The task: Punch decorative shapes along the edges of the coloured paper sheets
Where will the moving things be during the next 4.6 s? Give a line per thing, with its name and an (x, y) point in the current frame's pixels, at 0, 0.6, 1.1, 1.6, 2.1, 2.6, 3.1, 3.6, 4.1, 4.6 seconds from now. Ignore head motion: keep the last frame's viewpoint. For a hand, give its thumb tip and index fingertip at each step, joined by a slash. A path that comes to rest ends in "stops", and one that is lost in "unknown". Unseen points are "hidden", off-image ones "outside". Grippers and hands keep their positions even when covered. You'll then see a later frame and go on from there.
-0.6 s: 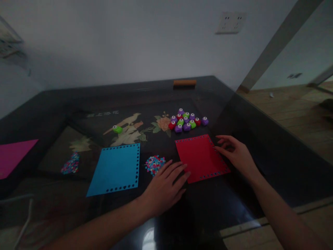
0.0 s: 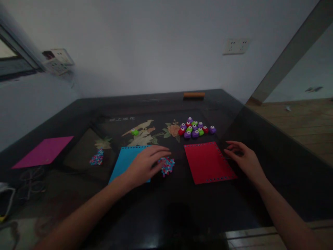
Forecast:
blue paper sheet: (128, 161) (128, 161) (133, 165) (132, 164) (130, 154) (130, 150) (148, 140) (176, 138) (177, 140) (180, 136)
green craft punch: (135, 133) (135, 133) (135, 133) (135, 133) (135, 133) (135, 133) (135, 133) (134, 132) (134, 132) (146, 137)
left hand: (163, 161)/(170, 156) (124, 147)/(127, 144) (128, 158)/(128, 146) (127, 157)/(126, 148) (120, 144)/(116, 142) (118, 141)/(116, 140) (117, 139)/(119, 140) (136, 133)/(132, 131) (139, 134)/(134, 133) (151, 140)/(149, 137)
right hand: (224, 149)/(226, 144) (171, 149)/(169, 142) (146, 156)/(149, 145) (146, 156)/(147, 146) (143, 144)/(144, 138) (141, 155)/(139, 151) (156, 147)/(156, 144) (180, 148)/(180, 143) (180, 150)/(179, 146) (182, 148)/(181, 144)

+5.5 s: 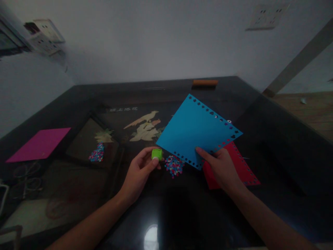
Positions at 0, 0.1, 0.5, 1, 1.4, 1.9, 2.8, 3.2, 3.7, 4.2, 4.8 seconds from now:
blue paper sheet: (197, 132) (198, 132) (198, 132) (194, 133) (189, 137) (186, 141) stops
green craft punch: (157, 155) (157, 156) (163, 163) stops
left hand: (160, 158)/(160, 150) (161, 159)/(161, 152) (168, 168)/(167, 159) (168, 169)/(164, 161) (166, 166)/(163, 162) (163, 161)/(160, 165) (163, 159)/(161, 164) (163, 159)/(161, 164) (163, 160)/(161, 164) (163, 159)/(161, 165) (163, 159)/(160, 166)
right hand: (196, 148)/(195, 149) (196, 148)/(196, 151) (195, 151)/(193, 148) (194, 153)/(192, 148) (192, 156)/(189, 147) (188, 157)/(190, 163) (187, 158)/(188, 163) (187, 158)/(189, 163) (186, 158)/(189, 164) (187, 158)/(188, 163) (187, 158)/(187, 160)

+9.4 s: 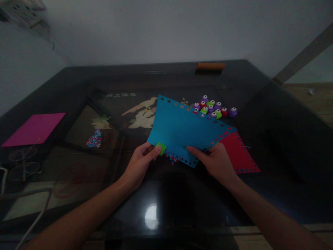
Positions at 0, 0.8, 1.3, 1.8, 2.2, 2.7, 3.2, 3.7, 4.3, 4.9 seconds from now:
blue paper sheet: (186, 131) (185, 131) (185, 132) (186, 131) (187, 129) (193, 124) (203, 115) (201, 118) (201, 116) (195, 122)
green craft punch: (161, 149) (161, 149) (161, 149) (161, 149) (161, 148) (164, 149) (165, 150) (164, 152) (159, 143) (155, 139)
left hand: (162, 147)/(162, 149) (163, 147)/(161, 151) (163, 147)/(162, 150) (163, 148)/(164, 145) (164, 147)/(166, 146) (167, 152)/(167, 148) (168, 157)/(170, 145) (163, 158)/(171, 146) (161, 147)/(162, 137) (160, 141)/(159, 133)
right hand: (188, 147)/(188, 151) (188, 148)/(188, 152) (188, 147)/(187, 146) (187, 148)/(187, 150) (188, 146)/(188, 148) (192, 143)/(192, 145) (198, 137)/(197, 135) (198, 138)/(197, 135) (203, 133)/(200, 140) (205, 130)/(199, 129)

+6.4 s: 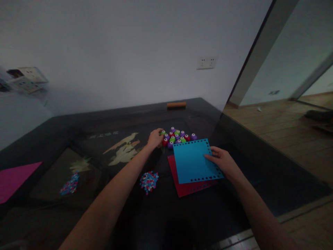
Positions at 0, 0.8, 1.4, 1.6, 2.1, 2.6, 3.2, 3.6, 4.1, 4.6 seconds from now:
blue paper sheet: (197, 160) (193, 167) (192, 168) stops
left hand: (165, 133)/(164, 130) (170, 177)/(173, 166) (176, 186)/(177, 169) (176, 186)/(177, 169) (176, 187)/(177, 170) (176, 187)/(177, 170) (176, 187)/(176, 170) (179, 185)/(181, 171) outside outside
right hand: (203, 154)/(203, 150) (199, 159)/(200, 152) (198, 161)/(199, 155) (198, 162)/(198, 155) (198, 162)/(198, 155) (198, 162)/(198, 155) (200, 162)/(198, 153) (200, 156)/(199, 151) (163, 194)/(169, 199) outside

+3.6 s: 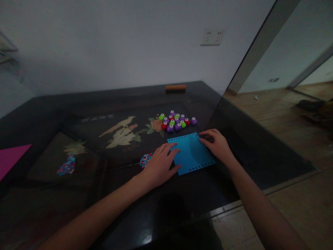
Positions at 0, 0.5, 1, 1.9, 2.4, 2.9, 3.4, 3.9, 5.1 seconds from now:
left hand: (180, 165)/(181, 153) (169, 222)/(162, 222) (153, 230)/(146, 231) (152, 218)/(143, 223) (154, 217)/(147, 223) (155, 215)/(149, 224) (155, 215)/(148, 222) (153, 216)/(143, 220) (153, 217)/(145, 220)
right hand: (200, 139)/(199, 135) (165, 172)/(170, 177) (155, 230)/(168, 221) (153, 218)/(162, 219) (154, 216)/(164, 217) (153, 215)/(164, 215) (153, 215)/(163, 216) (156, 220)/(162, 217) (154, 220)/(162, 216)

